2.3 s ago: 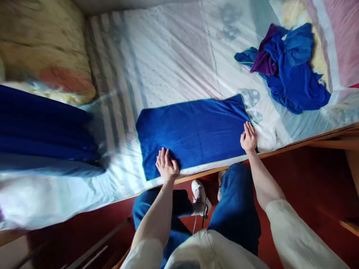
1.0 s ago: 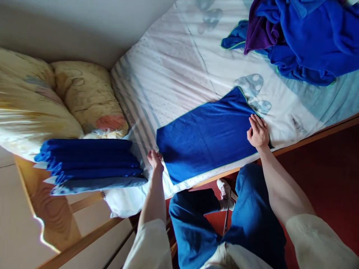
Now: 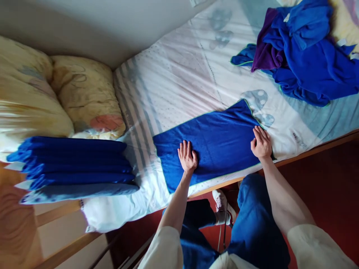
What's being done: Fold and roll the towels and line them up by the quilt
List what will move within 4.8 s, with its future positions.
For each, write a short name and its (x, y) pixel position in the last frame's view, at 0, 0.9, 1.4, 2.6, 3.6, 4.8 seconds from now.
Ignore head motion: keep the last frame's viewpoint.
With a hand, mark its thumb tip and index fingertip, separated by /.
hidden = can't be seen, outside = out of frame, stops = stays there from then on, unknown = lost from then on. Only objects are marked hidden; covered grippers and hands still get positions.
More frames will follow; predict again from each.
left hand: (195, 151)/(190, 141) (197, 150)/(192, 140) (197, 150)/(193, 139) (196, 150)/(192, 139) (196, 151)/(192, 140) (176, 139)/(169, 132)
right hand: (255, 139)/(253, 127) (259, 117)/(254, 111) (247, 100)/(244, 99) (241, 112)/(244, 100) (221, 157)/(222, 145) (221, 157)/(221, 145)

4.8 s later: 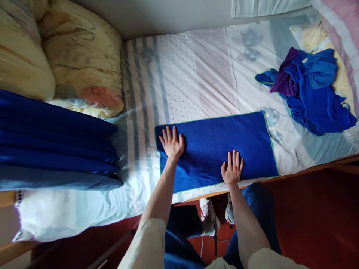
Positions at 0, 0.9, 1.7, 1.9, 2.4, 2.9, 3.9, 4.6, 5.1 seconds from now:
blue towel with green trim: (216, 149) (216, 149) (216, 149) (216, 149) (216, 149) (215, 151) (220, 154) (244, 195) (243, 248)
left hand: (181, 135)/(174, 126) (172, 174)/(163, 164) (174, 175)/(165, 163) (174, 174)/(165, 162) (196, 162)/(200, 152) unknown
right hand: (225, 162)/(228, 150) (225, 162)/(228, 150) (279, 168)/(277, 159) (272, 175)/(271, 166) (219, 188)/(219, 183) (221, 181)/(221, 179) (225, 192)/(226, 193) (306, 229)/(290, 206) outside

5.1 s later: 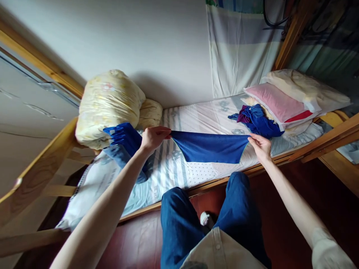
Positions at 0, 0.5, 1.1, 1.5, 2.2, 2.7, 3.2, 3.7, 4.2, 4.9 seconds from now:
blue towel with green trim: (211, 146) (209, 150) (198, 132) (205, 149) (206, 153) (206, 154) (207, 157) (207, 159) stops
left hand: (172, 131)/(169, 131) (168, 144)/(166, 143) (165, 128)/(162, 129) (183, 165)/(181, 166) (184, 175)/(183, 174) (185, 175)/(184, 173) (186, 181)/(184, 180) (187, 159)/(185, 161) (185, 149)/(184, 149) (185, 148)/(184, 148)
right hand: (247, 137)/(248, 134) (248, 141)/(250, 138) (226, 122)/(228, 119) (226, 155)/(231, 155) (230, 162)/(234, 161) (228, 163)/(234, 162) (228, 168)/(235, 165) (223, 152)/(229, 152) (222, 140)/(222, 139) (221, 139)/(221, 138)

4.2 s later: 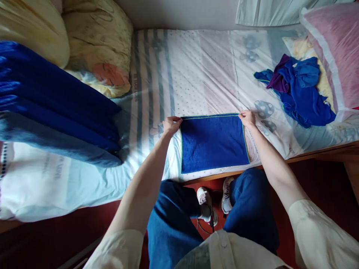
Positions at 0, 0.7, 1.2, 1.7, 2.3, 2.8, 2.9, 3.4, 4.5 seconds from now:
blue towel with green trim: (214, 143) (213, 140) (212, 137) stops
left hand: (181, 120)/(181, 119) (181, 118)/(180, 116) (181, 115)/(180, 111) (177, 113)/(176, 110) (198, 128)/(191, 117) (198, 162)/(190, 151) (193, 165)/(183, 154) (176, 186)/(179, 179) (182, 164)/(183, 161)
right hand: (239, 115)/(238, 114) (238, 113)/(238, 111) (240, 112)/(239, 110) (240, 107)/(239, 105) (230, 122)/(233, 111) (232, 151)/(232, 140) (237, 150)/(236, 141) (266, 184)/(258, 175) (244, 158)/(244, 153)

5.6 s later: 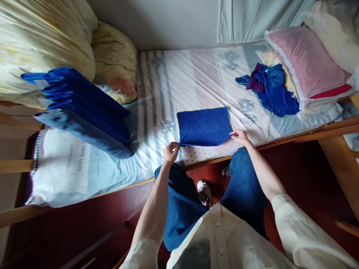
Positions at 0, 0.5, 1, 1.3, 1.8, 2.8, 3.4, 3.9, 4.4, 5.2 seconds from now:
blue towel with green trim: (204, 127) (204, 129) (204, 130) (205, 131) (206, 133) (207, 136) (207, 135) (207, 135) (207, 135) (206, 131)
right hand: (230, 136)/(229, 134) (230, 136)/(231, 135) (227, 141)/(229, 138) (228, 144)/(229, 139) (229, 140)/(232, 139) (231, 147)/(235, 145) (232, 147)/(235, 145) (230, 149)/(228, 145) (232, 145)/(225, 142) (230, 137)/(229, 134)

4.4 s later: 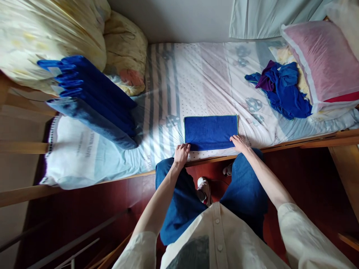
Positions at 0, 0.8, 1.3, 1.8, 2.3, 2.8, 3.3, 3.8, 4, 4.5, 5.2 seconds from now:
blue towel with green trim: (211, 133) (211, 129) (210, 134) (210, 134) (210, 134) (210, 134) (210, 134) (207, 137) stops
left hand: (187, 149)/(191, 145) (183, 139)/(182, 140) (181, 143)/(181, 142) (183, 144)/(183, 143) (182, 144)/(183, 142) (185, 145)/(186, 141) (187, 150)/(192, 140) (180, 154)/(188, 147) (178, 153)/(184, 150) (180, 148)/(181, 148) (179, 148)/(180, 148)
right hand: (235, 145)/(229, 141) (234, 136)/(234, 133) (234, 138)/(235, 138) (233, 138)/(238, 141) (239, 141)/(238, 142) (237, 138)/(234, 135) (232, 142)/(225, 139) (232, 142)/(228, 139) (232, 143)/(229, 140) (228, 138)/(231, 135) (230, 139)/(235, 141)

